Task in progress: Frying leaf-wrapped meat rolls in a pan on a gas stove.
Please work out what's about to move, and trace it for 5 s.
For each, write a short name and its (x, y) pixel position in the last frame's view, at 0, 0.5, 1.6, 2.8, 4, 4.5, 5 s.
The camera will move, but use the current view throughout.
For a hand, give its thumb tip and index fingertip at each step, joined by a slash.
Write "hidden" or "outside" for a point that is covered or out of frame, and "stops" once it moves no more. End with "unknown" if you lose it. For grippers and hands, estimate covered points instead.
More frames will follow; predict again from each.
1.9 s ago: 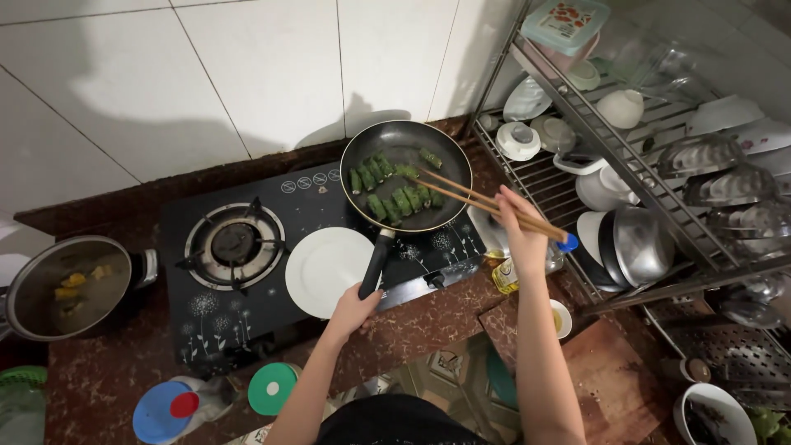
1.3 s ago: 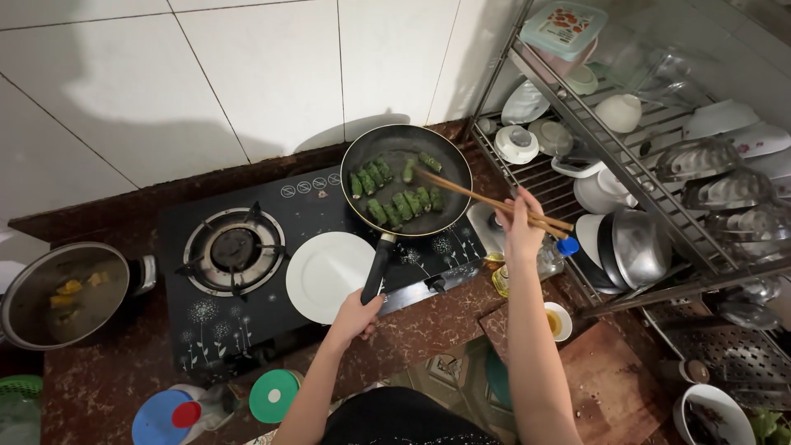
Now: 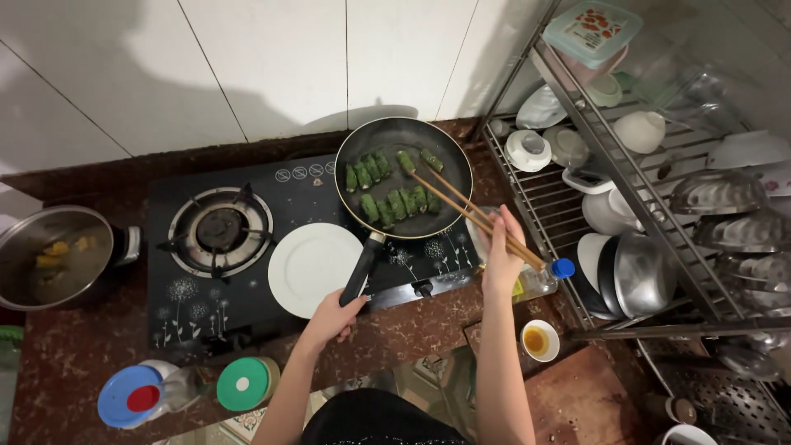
long wooden chopsticks: (480, 220) (442, 201) (479, 205) (472, 214) (447, 214) (446, 212) (439, 220)
leaf-wrapped meat roll: (372, 168) (372, 168) (372, 168) (372, 168) (372, 168) (370, 166) (392, 157)
leaf-wrapped meat roll: (405, 162) (427, 158) (419, 162) stops
right hand: (501, 223)/(503, 209) (455, 245)/(445, 237) (494, 212)/(490, 208) (494, 214)/(490, 213) (464, 221)/(459, 219) (464, 213)/(459, 210) (455, 223)/(448, 221)

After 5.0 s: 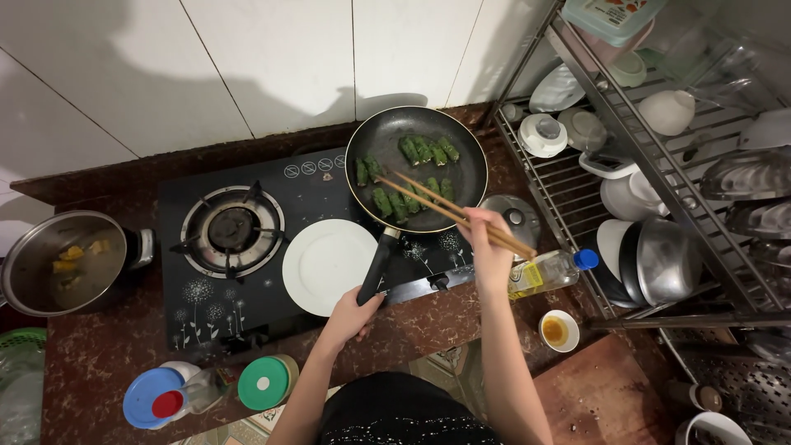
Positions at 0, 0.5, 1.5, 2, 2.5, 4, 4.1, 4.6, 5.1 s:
long wooden chopsticks: (459, 214) (470, 209) (470, 185) (474, 202) (473, 200) (459, 210) (457, 207) (512, 191) (522, 199)
leaf-wrapped meat roll: (373, 168) (391, 156) (395, 167) stops
right hand: (475, 217)/(468, 215) (487, 214)/(482, 210) (478, 188)/(473, 183) (475, 199)/(472, 195) (480, 198)/(476, 192) (471, 209)/(464, 202) (473, 205)/(466, 198) (517, 193)/(515, 187) (522, 204)/(520, 197)

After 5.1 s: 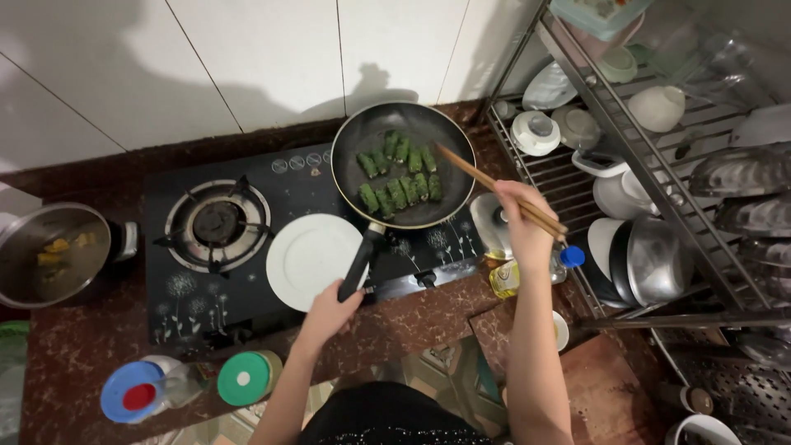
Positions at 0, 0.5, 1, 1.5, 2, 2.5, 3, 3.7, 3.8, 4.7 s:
long wooden chopsticks: (501, 190) (531, 234) (528, 223) (513, 237) (513, 231) (494, 243) (486, 226) (463, 224) (469, 223) (486, 194)
leaf-wrapped meat roll: (434, 187) (434, 186) (447, 175) stops
left hand: (363, 293)/(360, 297) (361, 281)/(349, 287) stops
right hand: (500, 195)/(498, 188) (541, 231)/(534, 223) (542, 218)/(536, 209) (530, 233)/(524, 225) (526, 232)/(522, 223) (509, 243)/(502, 233) (502, 230)/(497, 219) (488, 225)/(486, 212) (491, 225)/(489, 215) (495, 193)/(491, 188)

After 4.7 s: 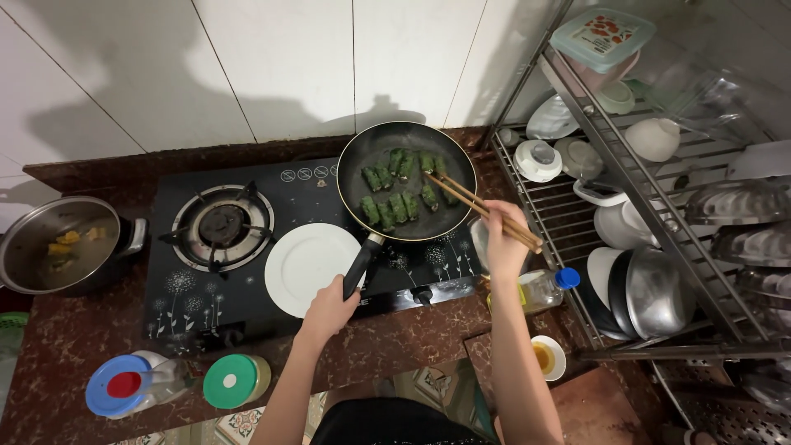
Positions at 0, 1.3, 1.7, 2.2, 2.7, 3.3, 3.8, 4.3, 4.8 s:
long wooden chopsticks: (483, 210) (456, 209) (492, 234) (561, 282) (596, 308) (585, 299) (492, 275) (442, 274) (418, 258)
left hand: (358, 290)/(346, 293) (358, 294)/(344, 293) (374, 287)/(350, 272) (433, 305)/(429, 322) (428, 301)/(426, 318) (437, 317)/(426, 331) (350, 306)/(334, 288) (352, 310)/(343, 302) (352, 308)/(340, 307)
right hand: (492, 210)/(489, 205) (469, 216)/(465, 211) (507, 249)/(502, 247) (592, 318)/(594, 317) (641, 359)/(645, 357) (629, 344)/(633, 344) (516, 290)/(512, 289) (464, 278)/(460, 273) (426, 263)/(420, 257)

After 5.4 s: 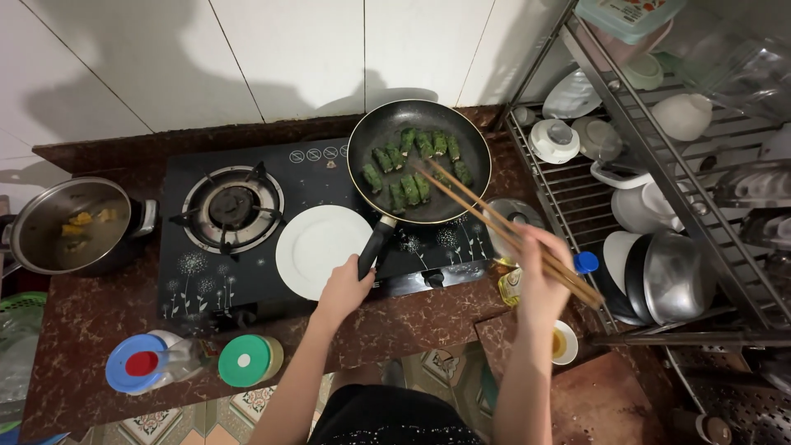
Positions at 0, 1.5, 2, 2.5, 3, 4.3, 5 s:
long wooden chopsticks: (507, 232) (511, 246) (513, 251) (516, 251) (509, 250) (500, 252) (509, 251)
right hand: (524, 238)/(521, 231) (520, 249)/(520, 244) (534, 253)/(528, 246) (537, 257)/(534, 252) (524, 260)/(519, 252) (509, 259)/(505, 254) (509, 266)/(507, 263)

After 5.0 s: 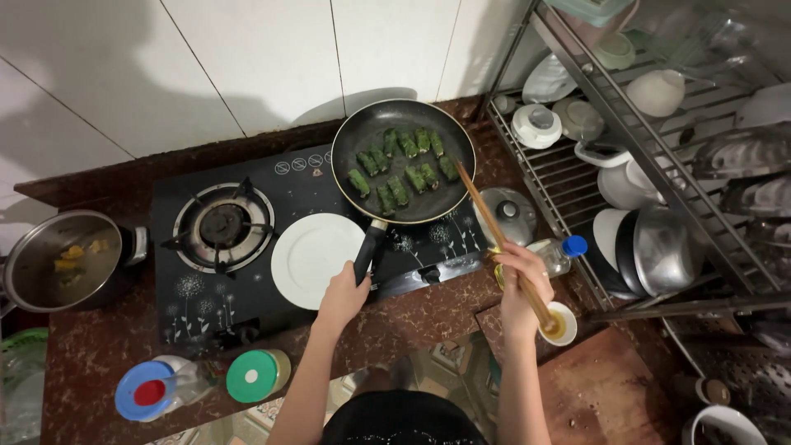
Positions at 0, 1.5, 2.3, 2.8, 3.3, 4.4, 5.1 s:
long wooden chopsticks: (504, 245) (484, 248) (476, 248) (471, 259) (462, 254) (468, 266) (452, 271)
right hand: (506, 260)/(503, 257) (487, 256)/(483, 261) (479, 257)/(476, 260) (471, 268)/(468, 272) (465, 265)/(461, 268) (472, 273)/(468, 277) (460, 276)/(457, 278)

